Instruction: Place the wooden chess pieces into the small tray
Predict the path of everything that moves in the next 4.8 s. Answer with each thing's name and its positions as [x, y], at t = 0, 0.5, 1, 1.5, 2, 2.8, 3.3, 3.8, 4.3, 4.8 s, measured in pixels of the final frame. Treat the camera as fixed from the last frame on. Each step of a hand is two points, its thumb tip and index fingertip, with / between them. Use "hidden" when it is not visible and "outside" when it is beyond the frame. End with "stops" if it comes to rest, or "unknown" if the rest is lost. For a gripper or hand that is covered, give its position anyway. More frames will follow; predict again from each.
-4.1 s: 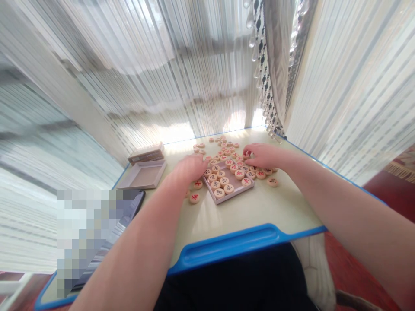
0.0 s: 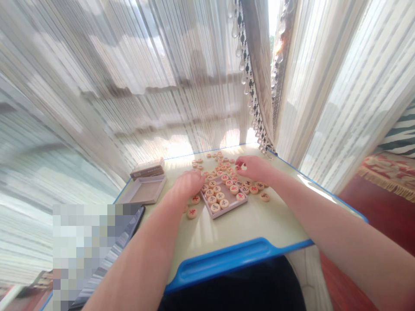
right hand: [239, 171]/[236, 167] [239, 172]/[237, 169] [241, 172]/[240, 169] [240, 171]/[239, 168] [245, 163]/[242, 164] [237, 172]/[234, 173] [238, 175]/[232, 172] stops

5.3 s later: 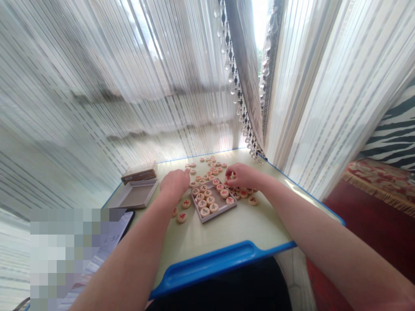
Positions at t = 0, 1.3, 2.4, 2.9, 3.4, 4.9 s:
round wooden chess piece with red character: [224, 194] [224, 194] [222, 192] [222, 193] [216, 198] [216, 198]
left hand: [187, 169]/[182, 178] [193, 170]/[194, 182] [192, 171]/[188, 179] [192, 172]/[188, 179] [192, 172]/[188, 180] [209, 176]/[205, 163]
right hand: [228, 182]/[227, 179] [225, 185]/[224, 182] [224, 192]/[219, 189] [227, 200]/[222, 198] [226, 203]/[224, 200] [216, 173]/[220, 172]

